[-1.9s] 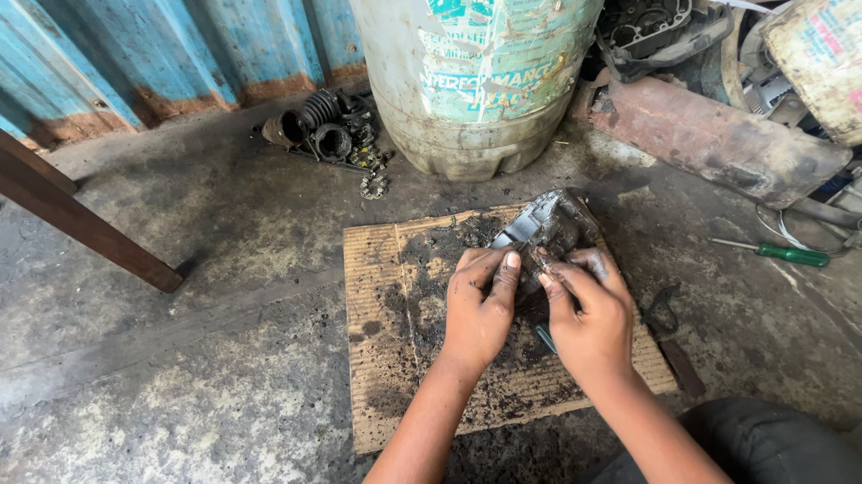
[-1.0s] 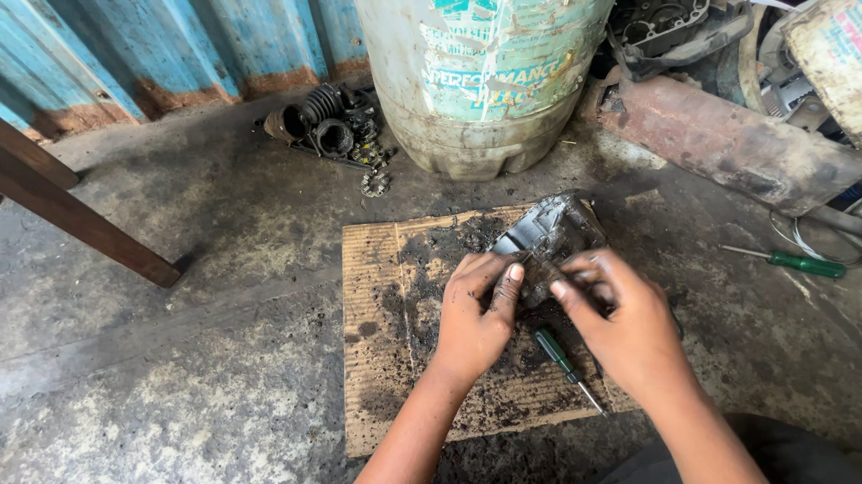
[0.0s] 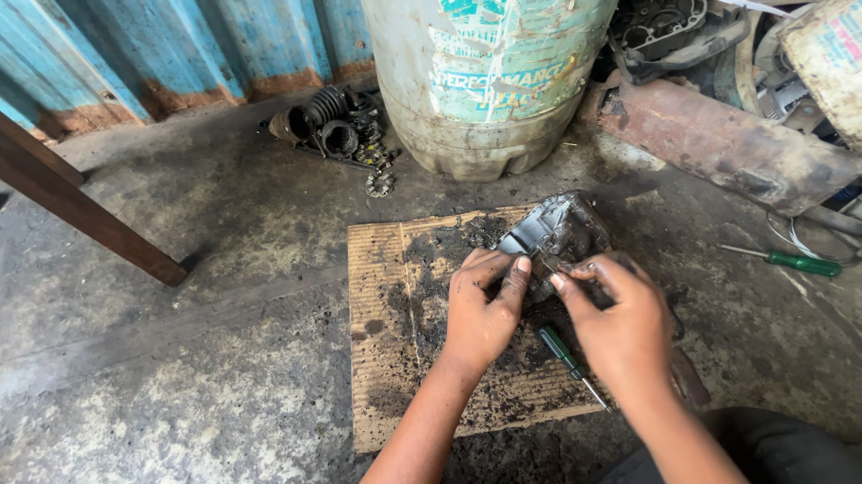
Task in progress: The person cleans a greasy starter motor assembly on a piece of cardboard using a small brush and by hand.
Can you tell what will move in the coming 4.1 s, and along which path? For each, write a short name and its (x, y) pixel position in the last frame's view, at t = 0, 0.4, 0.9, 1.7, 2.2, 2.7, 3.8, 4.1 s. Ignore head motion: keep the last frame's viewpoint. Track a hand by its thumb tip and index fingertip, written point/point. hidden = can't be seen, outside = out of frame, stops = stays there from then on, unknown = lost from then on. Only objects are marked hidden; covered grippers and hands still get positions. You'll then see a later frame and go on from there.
small flat metal scraper: (550, 266) (549, 266) (623, 260) (560, 271) hidden hidden hidden (583, 264)
left hand: (526, 261)/(522, 264) (525, 260)/(522, 266) (525, 262)/(520, 265) (522, 260)/(519, 269) (532, 270)/(530, 263) (528, 278)/(527, 267) (531, 288)/(526, 289) (527, 276)/(525, 277)
right hand: (561, 285)/(579, 281) (552, 283)/(561, 282) (627, 282)/(627, 269) (553, 285)/(563, 281) (589, 279)/(641, 245) (705, 232)/(688, 235) (560, 279)/(579, 274) (589, 277)/(603, 266)

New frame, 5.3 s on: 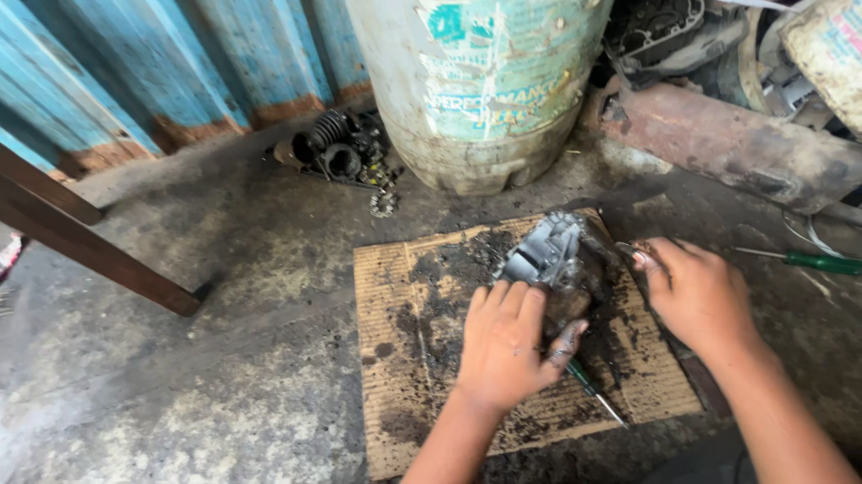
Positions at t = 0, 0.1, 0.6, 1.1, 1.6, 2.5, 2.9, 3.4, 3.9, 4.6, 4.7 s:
greasy metal starter motor assembly: (558, 266) (562, 268) (563, 262) (567, 270) (530, 259) (524, 270) (520, 268) (512, 265) (511, 265) (544, 277) (543, 274)
small flat metal scraper: (629, 250) (632, 248) (593, 277) (624, 265) (615, 260) (601, 252) (571, 264) (557, 261) (551, 265) (603, 255) (605, 255)
left hand: (581, 326)/(541, 306) (572, 323)/(531, 308) (551, 315)/(526, 293) (542, 309)/(518, 290) (491, 282)/(456, 253) (476, 283)/(460, 274) (477, 287)/(441, 262) (474, 280)/(459, 270) (479, 276)/(451, 253) (513, 290)/(496, 281) (505, 286)/(488, 275)
right hand: (645, 258)/(642, 243) (650, 258)/(643, 249) (618, 285)/(609, 273) (631, 269)/(635, 275) (558, 293)/(555, 297) (611, 260)/(613, 255) (593, 284)/(587, 276) (572, 279)/(573, 275) (570, 280)/(562, 274) (624, 263)/(612, 259) (618, 260)/(608, 262)

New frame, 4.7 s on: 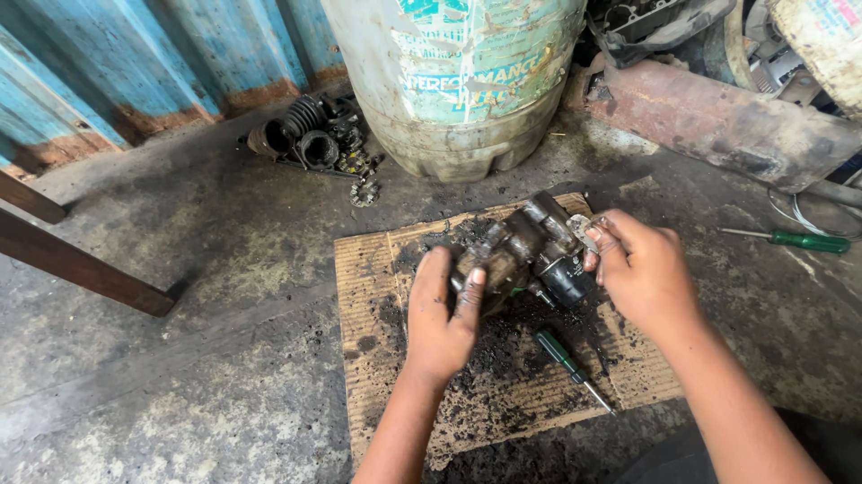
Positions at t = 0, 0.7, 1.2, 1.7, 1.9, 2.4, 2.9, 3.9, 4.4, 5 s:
greasy metal starter motor assembly: (517, 254) (494, 251) (497, 250) (492, 248) stops
small flat metal scraper: (582, 230) hidden hidden (561, 333) (528, 318) (540, 245) (526, 252) (527, 254) (526, 255) (527, 261)
left hand: (478, 268)/(461, 258) (444, 264)/(425, 247) (443, 268)/(413, 244) (443, 262)/(410, 239) (444, 262)/(415, 241) (448, 263)/(415, 240) (448, 263)/(416, 239) (446, 262)/(417, 241) (447, 261)/(413, 237) (441, 264)/(416, 245)
right hand: (596, 234)/(586, 237) (629, 231)/(638, 235) (543, 328)/(550, 323) (577, 343)/(572, 338) (544, 326)/(533, 319) (575, 267)/(556, 250) (557, 272)/(550, 258) (550, 271)/(550, 254) (549, 268)/(548, 257) (545, 275)/(548, 262)

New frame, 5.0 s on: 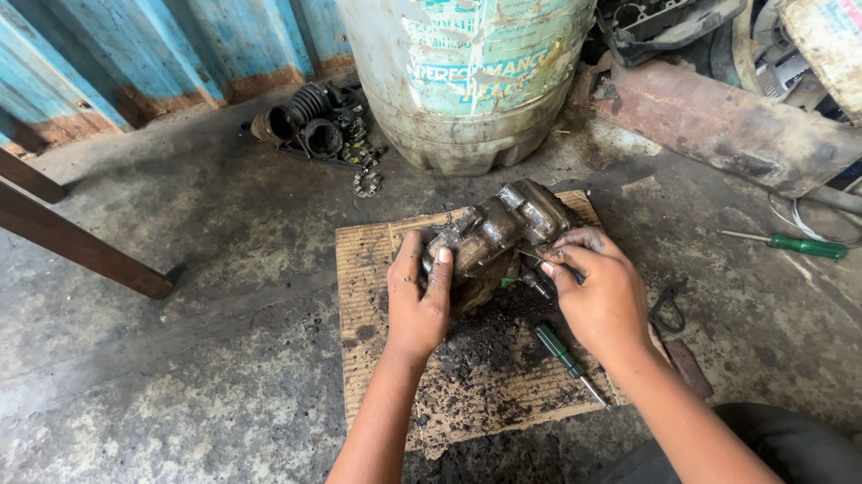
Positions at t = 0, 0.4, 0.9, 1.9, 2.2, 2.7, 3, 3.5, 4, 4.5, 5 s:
small flat metal scraper: (532, 255) (535, 255) (515, 269) (501, 276) (488, 280) (517, 272) (534, 265) (490, 280) (524, 269) (491, 276) (503, 274)
left hand: (446, 255)/(421, 236) (448, 253)/(420, 232) (435, 244)/(406, 225) (435, 249)/(407, 229) (428, 248)/(404, 224) (436, 247)/(423, 230) (448, 252)/(418, 229) (440, 243)/(415, 223) (444, 249)/(420, 229) (447, 248)/(423, 226) (438, 245)/(435, 231)
right hand: (550, 270)/(553, 256) (545, 266)/(548, 258) (518, 284)/(518, 277) (516, 295)/(516, 290) (508, 303)/(505, 300) (516, 292)/(515, 289) (543, 278)/(545, 269) (511, 306)/(505, 295) (536, 282)/(531, 273) (513, 301)/(508, 284) (514, 295)/(515, 289)

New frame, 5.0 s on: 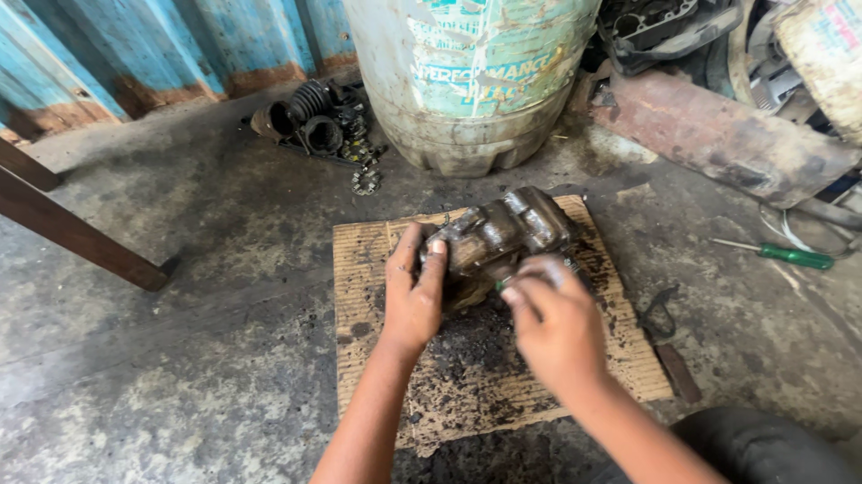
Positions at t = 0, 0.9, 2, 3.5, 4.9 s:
greasy metal starter motor assembly: (494, 243) (494, 243) (497, 248) (530, 267) (496, 248)
small flat metal scraper: (502, 276) (500, 266) hidden (631, 194) (526, 266)
left hand: (440, 244)/(436, 231) (442, 248)/(419, 229) (443, 248)/(426, 229) (479, 265)/(466, 263) (424, 248)/(425, 243)
right hand: (513, 296)/(514, 291) (515, 292)/(516, 277) (602, 230)/(616, 232) (630, 215)/(654, 213) (535, 284)/(547, 266)

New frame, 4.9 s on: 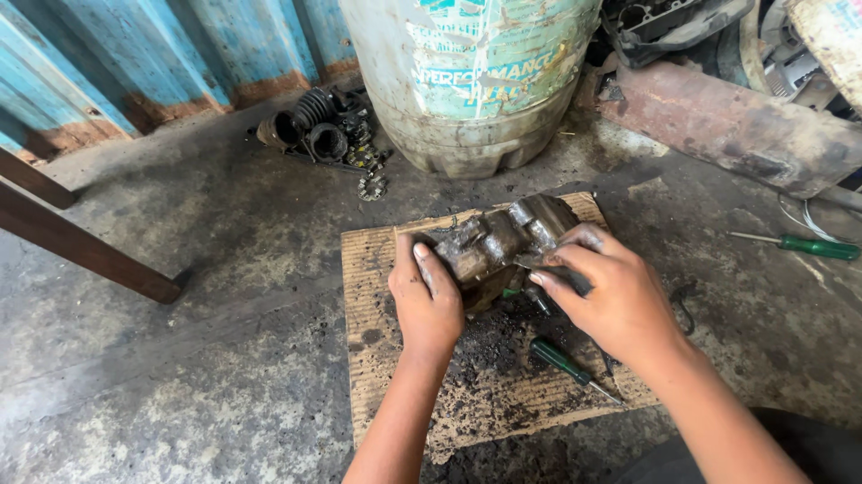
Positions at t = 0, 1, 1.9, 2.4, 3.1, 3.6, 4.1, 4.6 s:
small flat metal scraper: (529, 265) (510, 268) (501, 271) (504, 267) (519, 258) (520, 257) (512, 257) (502, 262)
left hand: (426, 250)/(427, 245) (411, 247)/(405, 236) (410, 248)/(407, 239) (412, 248)/(407, 239) (408, 250)/(412, 243) (410, 249)/(390, 236) (404, 249)/(387, 236) (399, 255)/(382, 241)
right hand: (540, 283)/(551, 264) (522, 285)/(534, 276) (512, 292)/(526, 280) (516, 286)/(527, 281) (525, 274)/(540, 271) (525, 272)/(548, 270) (521, 270)/(543, 269) (515, 273)/(545, 276)

